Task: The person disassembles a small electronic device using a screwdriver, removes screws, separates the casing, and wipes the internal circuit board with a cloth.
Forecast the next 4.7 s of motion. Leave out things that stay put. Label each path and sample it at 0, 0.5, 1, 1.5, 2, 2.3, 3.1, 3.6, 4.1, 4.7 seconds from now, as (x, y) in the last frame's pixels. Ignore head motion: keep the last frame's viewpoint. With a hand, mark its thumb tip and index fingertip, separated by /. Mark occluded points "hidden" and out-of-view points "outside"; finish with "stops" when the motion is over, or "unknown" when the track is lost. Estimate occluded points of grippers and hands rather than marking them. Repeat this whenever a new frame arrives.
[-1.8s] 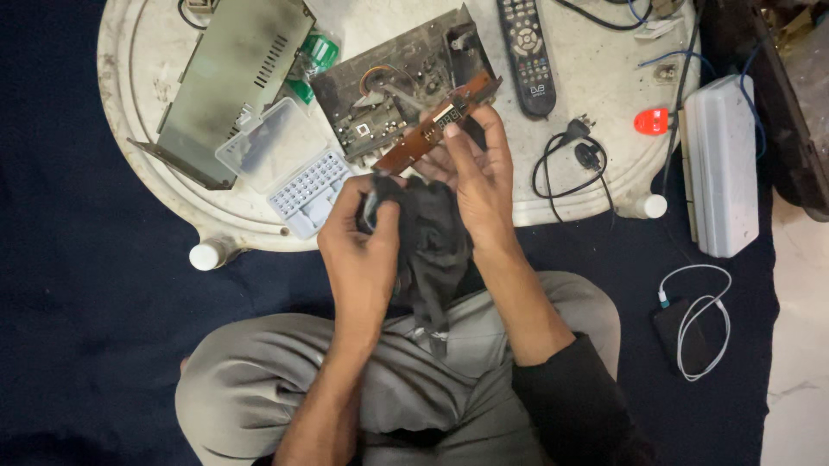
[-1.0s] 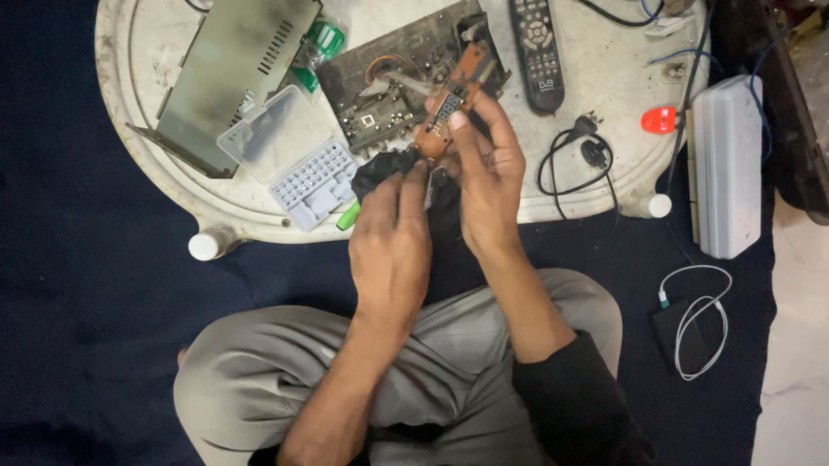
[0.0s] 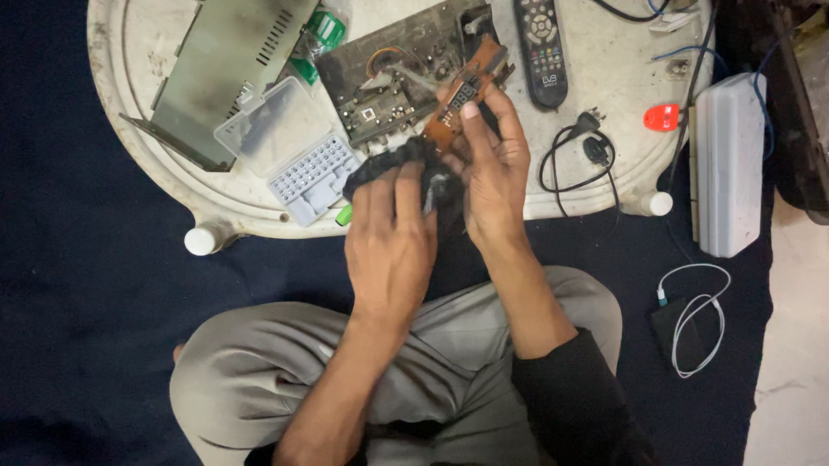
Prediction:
black cloth: (421, 188) (420, 203) (421, 191) (429, 194) (432, 173) (434, 166) (437, 169) (436, 162) (433, 166) (428, 156)
narrow orange and green circuit board: (453, 109) (455, 111) (451, 113) (450, 112) (434, 111) (449, 97) (442, 92) (445, 89) (442, 93) (436, 90)
left hand: (424, 214)/(413, 168) (447, 234)/(434, 208) (424, 214)/(431, 169) (441, 230)/(442, 187) (424, 173)/(428, 130) (420, 192)/(426, 138) (417, 174)/(424, 124) (421, 174)/(426, 118) (421, 170)/(419, 122) (420, 186)/(420, 126)
right hand: (468, 112)/(471, 79) (478, 108)/(482, 75) (471, 115)/(478, 82) (470, 110)/(477, 79) (453, 122)/(455, 97) (458, 121)/(459, 98) (446, 134)/(452, 96) stops

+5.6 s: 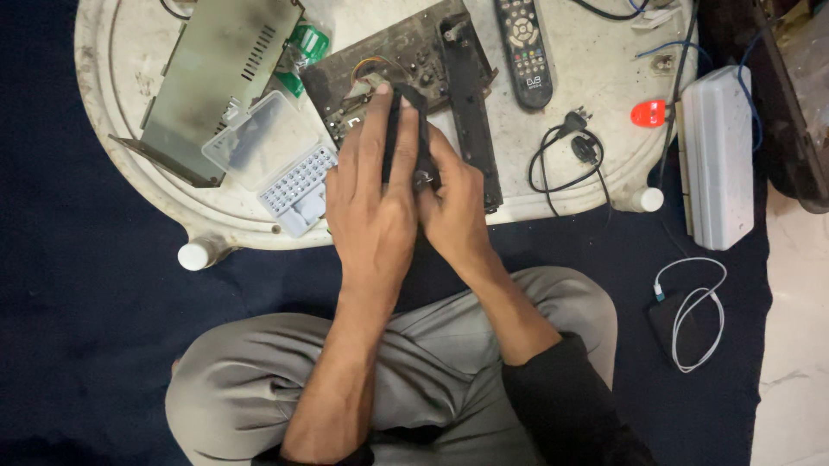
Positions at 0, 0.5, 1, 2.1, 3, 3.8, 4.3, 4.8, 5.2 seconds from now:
black cloth: (409, 136) (421, 152) (424, 153) (407, 155) (416, 215) (416, 193) (412, 202) (403, 183) (424, 187)
narrow orange and green circuit board: (403, 97) (394, 98) (399, 95) (375, 104) (466, 118) (453, 102) (451, 109) (449, 112) (443, 100)
left hand: (401, 171)/(404, 116) (404, 178)/(410, 125) (409, 181)/(415, 131) (394, 166)/(397, 120) (407, 186)/(401, 168) (416, 208)/(430, 159) (419, 189)/(416, 161) (394, 160)/(392, 133) (415, 195)/(426, 141)
right hand: (426, 180)/(422, 120) (426, 178)/(424, 115) (428, 171)/(429, 114) (417, 177)/(412, 128) (474, 111)/(460, 80) (462, 115)/(454, 69) (464, 117)/(455, 72) (460, 115)/(446, 74) (451, 121)/(432, 81)

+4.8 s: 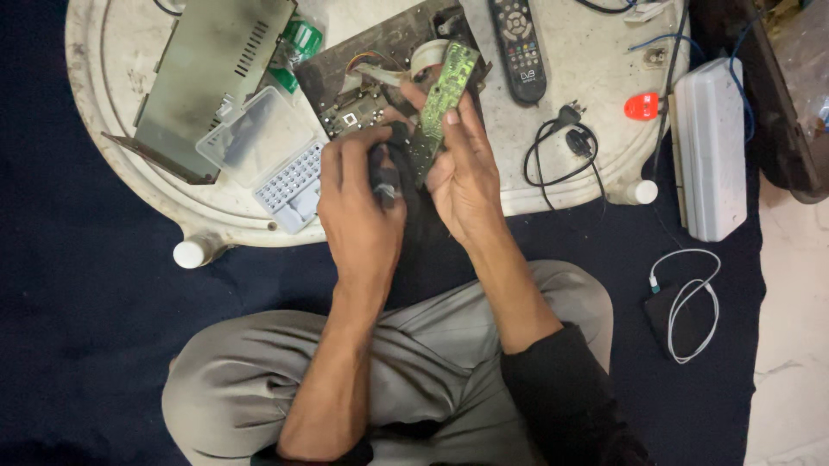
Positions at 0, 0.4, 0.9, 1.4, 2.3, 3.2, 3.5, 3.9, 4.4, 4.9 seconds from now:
black cloth: (395, 181) (415, 185) (407, 177) (416, 170) (403, 165) (428, 126) (407, 124) (396, 118) (435, 150) (402, 139)
narrow orange and green circuit board: (440, 110) (434, 97) (426, 101) (423, 91) (431, 91) hidden hidden hidden (419, 75) (465, 68)
left hand: (386, 158)/(383, 131) (408, 193)/(418, 139) (400, 172)/(405, 120) (403, 174)/(411, 122) (433, 173)/(387, 112) (455, 166)/(396, 98) (384, 130)/(375, 92) (359, 125)/(351, 89) (399, 162)/(397, 120) (380, 161)/(368, 128)
right hand: (451, 112)/(436, 72) (442, 119)/(423, 79) (435, 121)/(417, 82) (431, 133)/(418, 101) (437, 122)/(429, 83) (451, 133)/(439, 105) (442, 142)/(432, 113) (437, 150)/(426, 122) (450, 128)/(429, 107) (474, 110)/(453, 77)

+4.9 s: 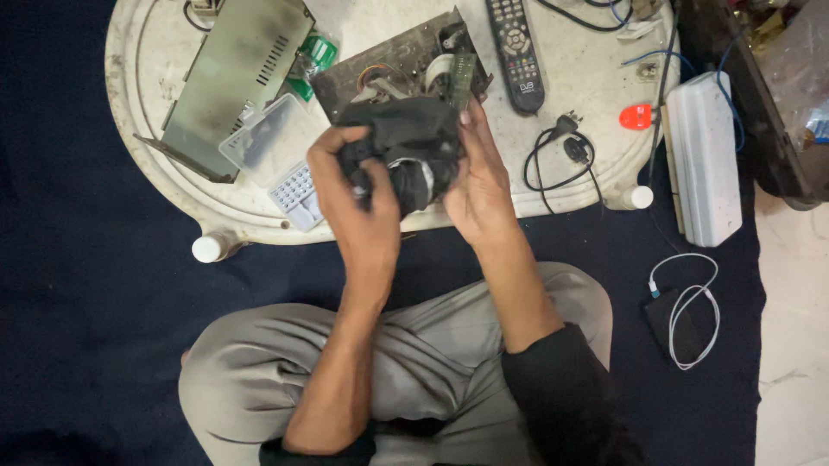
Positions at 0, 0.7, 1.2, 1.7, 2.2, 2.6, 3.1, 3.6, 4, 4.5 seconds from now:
black cloth: (404, 150) (396, 190) (451, 246) (473, 232) (493, 164) (557, 138) stops
narrow orange and green circuit board: (461, 83) (443, 108) (441, 117) (444, 110) (439, 120) (436, 129) (462, 122) (424, 126) (427, 129) (432, 130)
left hand: (382, 167)/(370, 136) (365, 157)/(387, 141) (418, 228)/(431, 215) (434, 211)/(465, 207) (455, 188)/(464, 160) (558, 167)/(514, 134) (456, 163)/(451, 142) (387, 154)/(373, 140) (392, 168)/(391, 153) (412, 179)/(396, 157)
right hand: (470, 120)/(451, 92) (456, 117)/(433, 99) (450, 111)/(433, 98) (453, 111)/(425, 96) (473, 133)/(443, 110) (464, 134)/(431, 112) (474, 131)/(445, 113) (438, 133)/(420, 120) (435, 146)/(419, 136) (442, 150)/(438, 129)

